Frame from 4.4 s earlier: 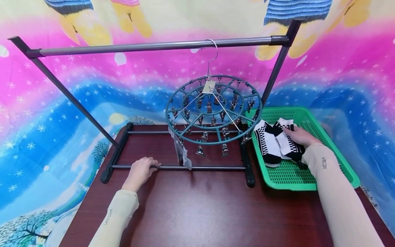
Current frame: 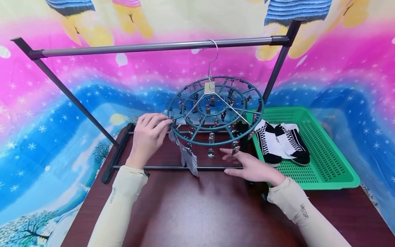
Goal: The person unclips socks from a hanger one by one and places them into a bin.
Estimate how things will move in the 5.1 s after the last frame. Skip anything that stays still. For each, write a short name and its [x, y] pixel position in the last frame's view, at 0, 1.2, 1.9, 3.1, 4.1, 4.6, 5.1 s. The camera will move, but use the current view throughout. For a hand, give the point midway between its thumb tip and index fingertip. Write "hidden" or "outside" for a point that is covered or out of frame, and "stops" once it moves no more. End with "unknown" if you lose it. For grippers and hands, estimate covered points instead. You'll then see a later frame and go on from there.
gray ankle sock: [175, 139] [229, 166] [246, 174] [247, 176] [248, 176] [260, 172] [281, 154]
left hand: [172, 122] [201, 139] [206, 147] [230, 150] [230, 152] [227, 153] [216, 154]
right hand: [225, 160] [225, 161] [235, 162] [235, 167] [236, 168] [249, 163] [270, 144]

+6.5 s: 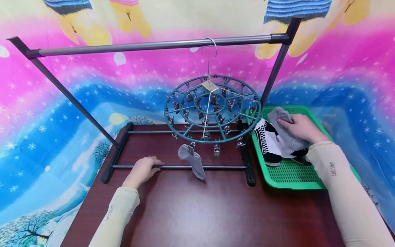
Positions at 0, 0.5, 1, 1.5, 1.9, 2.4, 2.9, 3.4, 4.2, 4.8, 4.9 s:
gray ankle sock: [286, 130] [276, 136] [277, 133] [274, 127] [272, 127] [271, 128] [273, 127] [277, 129] stops
left hand: [163, 167] [163, 168] [164, 167] [164, 168] [164, 167] [164, 167] [165, 167] [164, 167] [162, 121] [173, 122] [174, 124]
right hand: [284, 123] [270, 129] [278, 126] [281, 121] [281, 120] [279, 125] [280, 122] [277, 122] [253, 147] [232, 159] [230, 160]

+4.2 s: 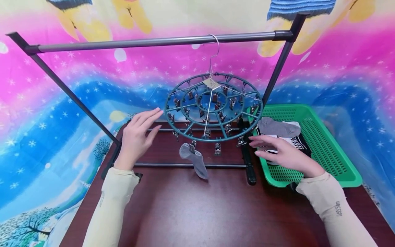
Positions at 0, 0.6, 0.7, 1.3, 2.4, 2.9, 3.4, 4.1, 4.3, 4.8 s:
gray ankle sock: [195, 159] [195, 159] [195, 159] [213, 160] [236, 176] [238, 177] [238, 178] [240, 178] [242, 178] [251, 167]
left hand: [162, 119] [174, 120] [175, 122] [186, 131] [193, 143] [221, 154] [231, 154] [229, 154] [228, 153] [225, 156]
right hand: [254, 146] [233, 158] [231, 159] [211, 164] [232, 175] [224, 173] [224, 175] [227, 175] [230, 175] [245, 167]

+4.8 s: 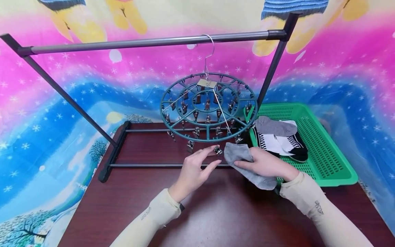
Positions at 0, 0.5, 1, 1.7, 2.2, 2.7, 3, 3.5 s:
gray ankle sock: [248, 167] [268, 159] [278, 144] [277, 144] [278, 143] [279, 140] [279, 140] hidden
left hand: [221, 156] [199, 165] [171, 163] stops
right hand: [242, 167] [258, 154] [273, 143] [271, 142] [280, 137] [282, 136] [284, 134] unknown

